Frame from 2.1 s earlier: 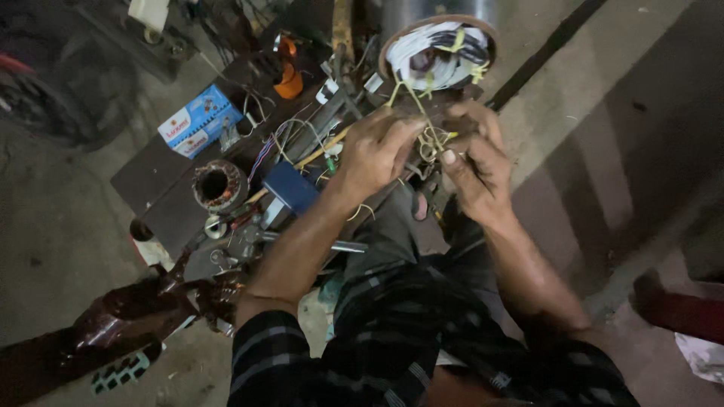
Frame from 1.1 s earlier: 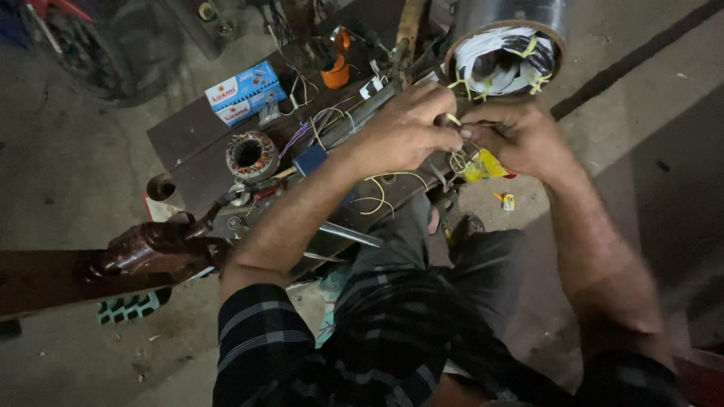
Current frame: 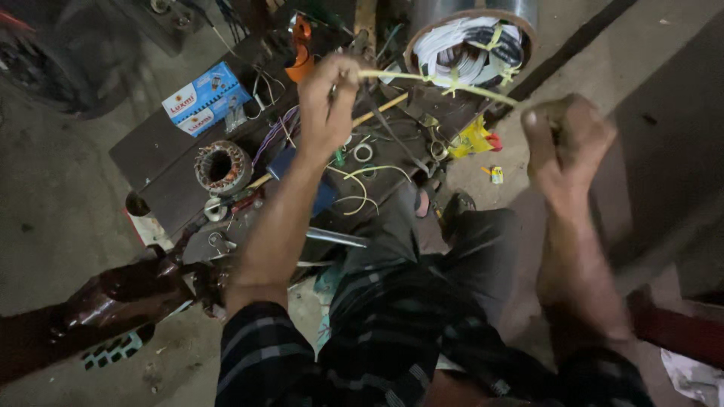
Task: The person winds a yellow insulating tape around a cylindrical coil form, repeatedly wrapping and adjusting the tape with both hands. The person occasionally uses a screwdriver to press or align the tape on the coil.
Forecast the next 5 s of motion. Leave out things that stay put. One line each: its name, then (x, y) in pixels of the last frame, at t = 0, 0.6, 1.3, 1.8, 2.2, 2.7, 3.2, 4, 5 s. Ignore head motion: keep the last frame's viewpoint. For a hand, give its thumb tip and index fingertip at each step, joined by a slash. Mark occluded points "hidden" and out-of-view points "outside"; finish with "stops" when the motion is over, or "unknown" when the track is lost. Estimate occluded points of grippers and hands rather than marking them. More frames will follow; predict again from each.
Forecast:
yellow tying tape strip: (447, 85) (447, 98) (404, 101) (404, 93) (422, 80) (418, 81) (419, 87) (310, 137) (382, 127)
large metal scissors: (430, 138) (430, 138) (430, 138) (439, 138) (486, 158) (475, 134) (470, 116) (437, 171) (452, 139)
left hand: (361, 73)/(366, 76) (402, 112)/(393, 114) (394, 90)/(383, 80) (408, 83)/(413, 84) (419, 92)/(415, 92) (410, 93)/(408, 88) (415, 93)/(417, 82) (320, 142)/(323, 142) (410, 128)/(398, 107)
right hand: (526, 114)/(532, 126) (491, 120)/(499, 126) (448, 147)/(448, 138) (453, 149)/(458, 148) (506, 200)/(502, 196) (503, 160)/(491, 143) (500, 153)/(494, 142) (462, 191)/(471, 186) (462, 143)/(466, 139)

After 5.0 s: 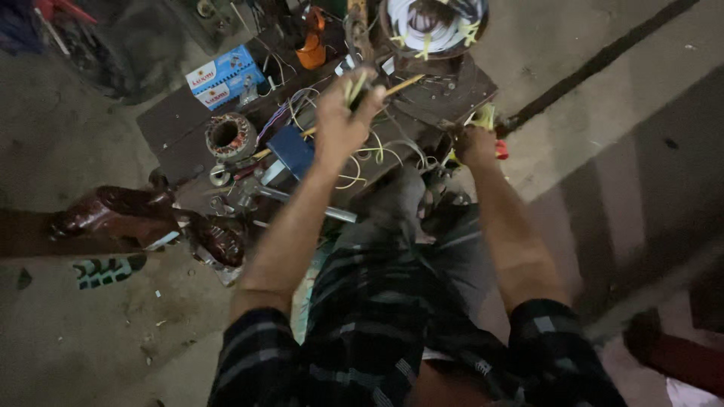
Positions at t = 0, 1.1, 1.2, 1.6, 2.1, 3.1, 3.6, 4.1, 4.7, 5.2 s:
yellow tying tape strip: (355, 88) (382, 10) (388, 3) (389, 13) (376, 13) (394, 27) (335, 131) (329, 154) hidden hidden
curled yellow tape strip: hidden hidden hidden hidden hidden hidden (402, 148) (444, 158) (427, 143) (390, 137)
large metal scissors: (439, 124) (408, 111) stops
green-handled screwdriver: (328, 127) (328, 127) (328, 127) (328, 127) (328, 127) (328, 127) (328, 127) (328, 127) (293, 91) (322, 62)
left hand: (381, 90)/(372, 70) (395, 5)/outside (398, 1)/outside outside outside (404, 4)/(405, 8) (322, 101)/(340, 109) (320, 143)/(319, 134) (306, 94)/(299, 81) (330, 71)/(326, 49)
right hand: (455, 136)/(460, 133) (473, 72)/(473, 72) (490, 58)/(491, 48) outside outside outside (364, 165)/(368, 142) (454, 185)/(444, 190) (447, 164)/(442, 162) (426, 141)/(424, 148)

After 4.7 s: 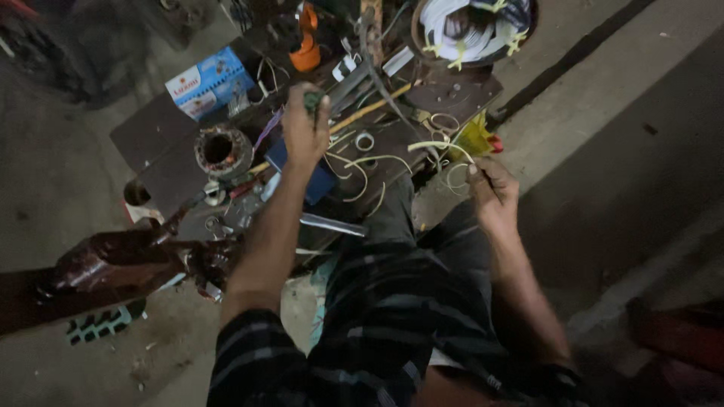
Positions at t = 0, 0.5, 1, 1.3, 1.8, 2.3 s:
curled yellow tape strip: (450, 148) (421, 146) (423, 149) (425, 151) (429, 154) hidden
green-handled screwdriver: (312, 102) (373, 80) (438, 121) (444, 105) (446, 63) (470, 63)
left hand: (326, 104)/(318, 91) (380, 88)/(379, 67) (442, 141)/(443, 114) (430, 139)/(425, 112) (403, 55)/(398, 15) (453, 27)/outside
right hand: (472, 169)/(466, 166) (459, 149)/(455, 155) (448, 124)/(433, 119) (446, 97)/(429, 101) (446, 75)/(433, 72) (471, 83)/(469, 58)

